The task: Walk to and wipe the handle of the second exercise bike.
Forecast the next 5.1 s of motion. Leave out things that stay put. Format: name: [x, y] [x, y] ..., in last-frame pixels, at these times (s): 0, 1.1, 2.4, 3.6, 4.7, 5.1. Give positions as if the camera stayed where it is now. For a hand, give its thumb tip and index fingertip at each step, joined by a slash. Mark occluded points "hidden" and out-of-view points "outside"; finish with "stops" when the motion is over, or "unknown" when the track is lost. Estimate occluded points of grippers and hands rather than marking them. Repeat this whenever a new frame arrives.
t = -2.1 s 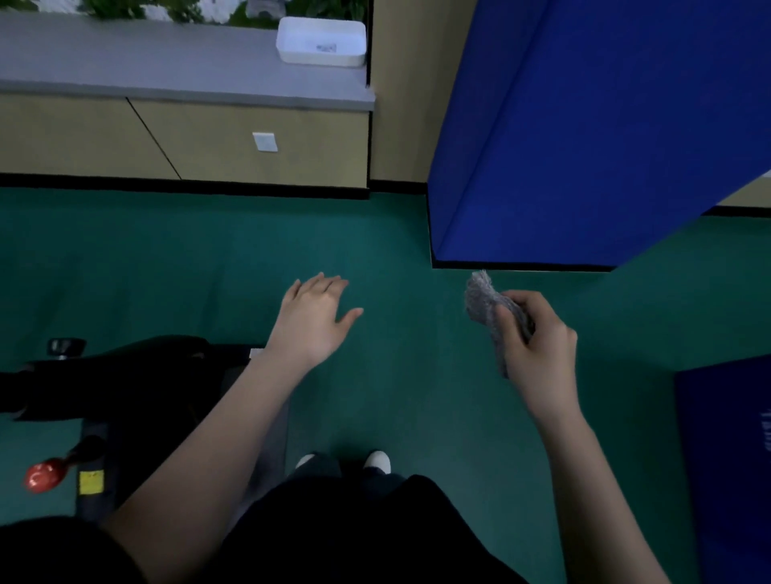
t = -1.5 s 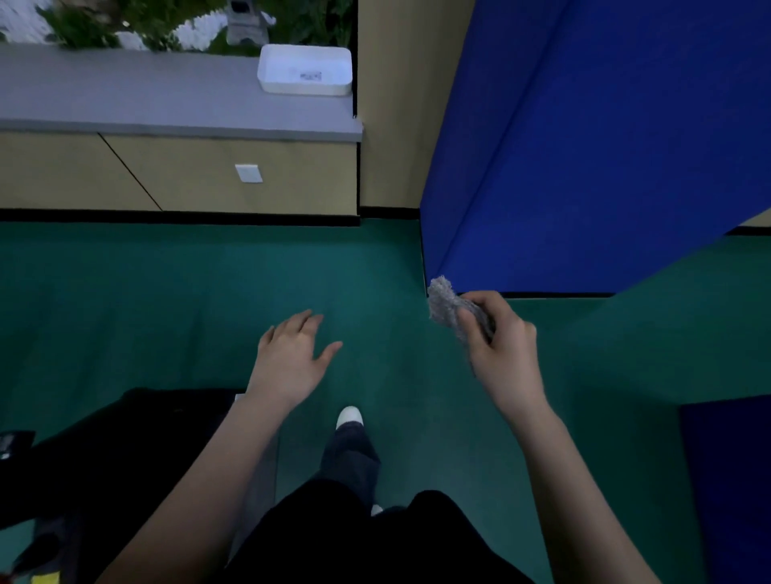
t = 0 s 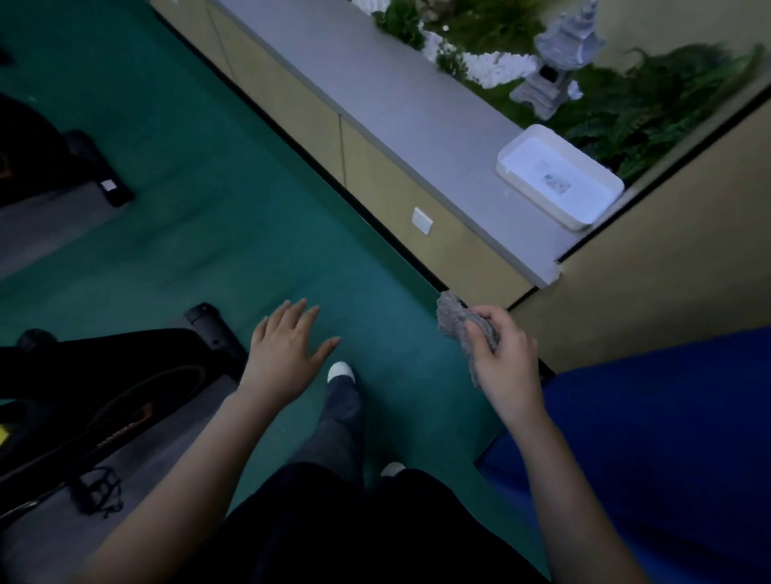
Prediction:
gray cleaning cloth: [463, 326] [282, 72] outside outside outside outside
left hand: [336, 336]/[315, 301] [223, 164]/[199, 167] [35, 46]/[12, 65] outside outside outside
right hand: [472, 321]/[470, 317] [284, 64]/[281, 66] outside outside outside outside

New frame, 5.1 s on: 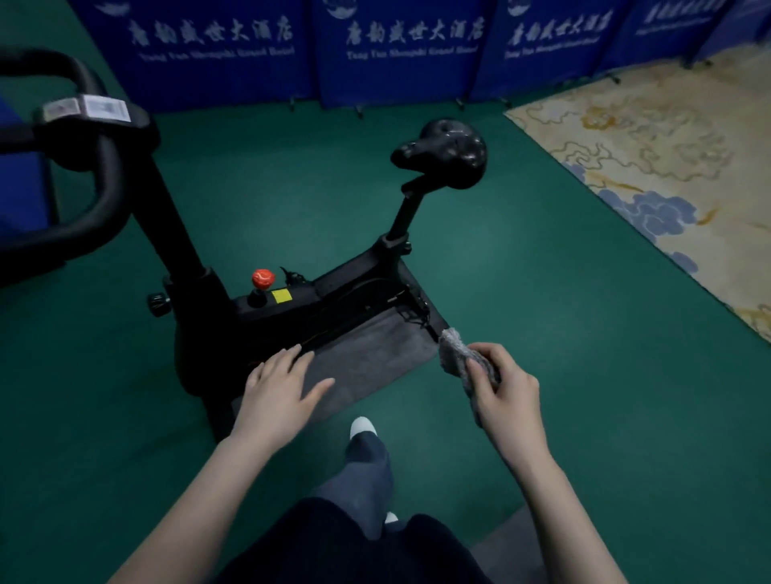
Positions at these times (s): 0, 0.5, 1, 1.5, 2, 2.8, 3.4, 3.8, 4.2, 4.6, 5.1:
gray cleaning cloth: [463, 360] [404, 238] [322, 172] [224, 111] outside outside outside outside outside outside outside
left hand: [329, 375]/[310, 343] [328, 287]/[303, 270] [272, 269]/[234, 270] [221, 278]/[169, 300] [32, 288]/outside outside outside outside outside outside outside
right hand: [469, 361]/[463, 357] [411, 239]/[404, 235] [329, 172]/[321, 170] [230, 115]/[219, 109] [3, 124]/outside outside outside outside outside outside outside

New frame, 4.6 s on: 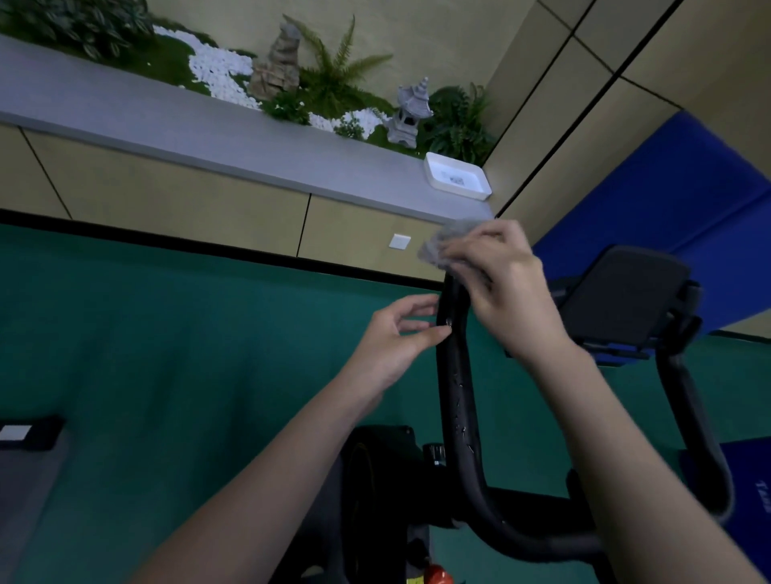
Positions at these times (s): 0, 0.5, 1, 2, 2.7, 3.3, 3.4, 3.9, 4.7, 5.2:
gray cleaning cloth: [451, 246] [432, 259] [470, 268] [482, 248] [472, 293] [491, 308] [476, 302] [444, 325] [495, 351] [481, 355]
left hand: [449, 328]/[446, 297] [449, 330]/[444, 305] [447, 337]/[446, 303] [447, 336]/[445, 302] [449, 337]/[447, 304] [439, 342]/[443, 304] [437, 346]/[439, 307] [440, 355]/[445, 327] stops
right hand: [456, 263]/[447, 256] [445, 268]/[433, 263] [475, 280]/[470, 257] [488, 235]/[475, 231] [476, 266]/[451, 267] [482, 308]/[497, 288] [468, 313]/[476, 292] [450, 337]/[436, 317] [493, 349]/[492, 331] [478, 344]/[463, 335]

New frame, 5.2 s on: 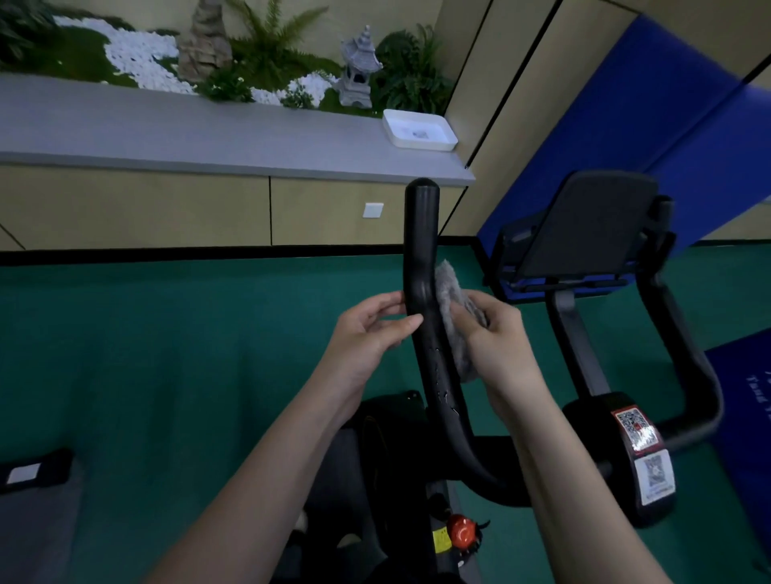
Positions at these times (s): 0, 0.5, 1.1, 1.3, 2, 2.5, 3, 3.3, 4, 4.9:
gray cleaning cloth: [457, 314] [455, 309] [406, 275] [380, 288] [392, 321] [473, 342] [454, 307] [473, 372] [472, 384] [455, 341]
left hand: [418, 319]/[416, 296] [414, 324]/[417, 303] [427, 336]/[429, 326] [425, 334]/[426, 325] [424, 335]/[432, 332] [397, 299]/[391, 265] [445, 263]/[433, 254] [449, 260]/[433, 260] [445, 249]/[428, 258] [445, 251]/[432, 260]
right hand: [452, 303]/[435, 297] [448, 307]/[439, 287] [412, 276]/[390, 262] [384, 276]/[366, 276] [406, 306]/[384, 307] [483, 344]/[464, 328] [448, 297]/[438, 287] [467, 376]/[459, 379] [463, 391]/[476, 379] [463, 330]/[455, 336]

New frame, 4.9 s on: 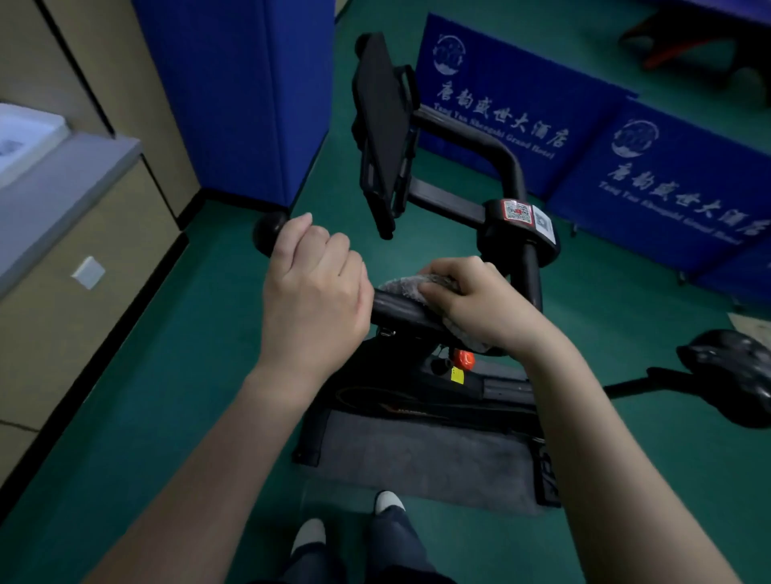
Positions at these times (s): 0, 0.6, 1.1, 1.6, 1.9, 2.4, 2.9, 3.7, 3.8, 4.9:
gray cleaning cloth: [422, 294] [483, 352] [445, 328] [442, 353] [411, 382] [364, 357] [390, 365] [520, 318] [492, 311] [529, 310]
left hand: [352, 251]/[338, 267] [348, 249]/[332, 269] [354, 253]/[333, 265] [352, 251]/[331, 266] [350, 248]/[328, 266] [356, 252]/[333, 263] [357, 252]/[333, 265] [443, 301]/[427, 299] [443, 301]/[428, 298] [483, 312]/[466, 313]
right hand: [419, 282]/[413, 290] [482, 354]/[494, 344] [445, 339]/[449, 325] [451, 360]/[466, 357] [425, 381]/[435, 375] [369, 344]/[386, 333] [397, 350]/[396, 338] [513, 339]/[516, 318] [487, 335]/[484, 315] [532, 333]/[528, 315]

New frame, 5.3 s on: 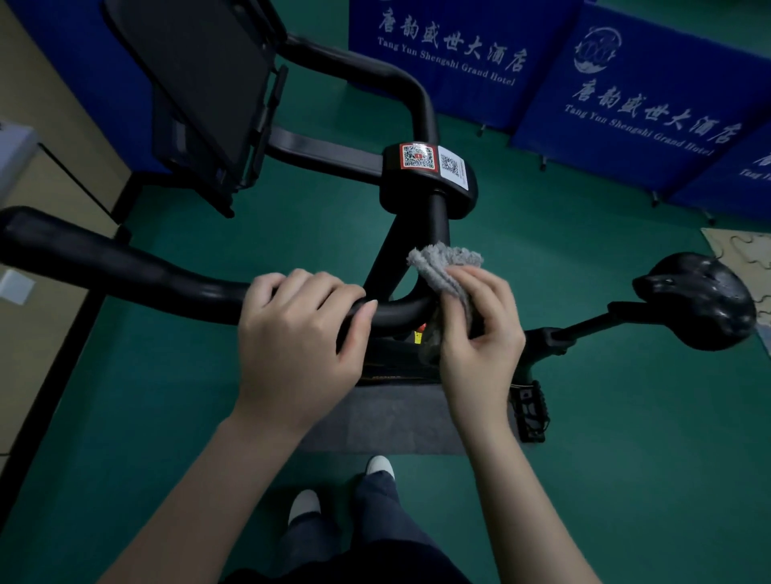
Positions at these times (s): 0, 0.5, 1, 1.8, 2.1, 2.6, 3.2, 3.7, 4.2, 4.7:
gray cleaning cloth: [443, 272] [401, 271] [411, 274] [447, 307] [420, 336] [404, 364] [451, 242] [436, 217] [461, 249] [443, 194]
left hand: [364, 292]/[356, 297] [362, 289]/[355, 297] [362, 288]/[353, 298] [361, 287]/[350, 295] [363, 287]/[353, 293] [395, 283]/[378, 276] [421, 285]/[406, 293] stops
right hand: [451, 291]/[445, 270] [417, 267]/[394, 267] [396, 282]/[389, 288] [447, 308]/[459, 288] [421, 334]/[423, 313] [401, 340]/[391, 321] [458, 262]/[448, 245] [446, 231]/[430, 215] [457, 251]/[451, 240] [458, 190]/[439, 177]

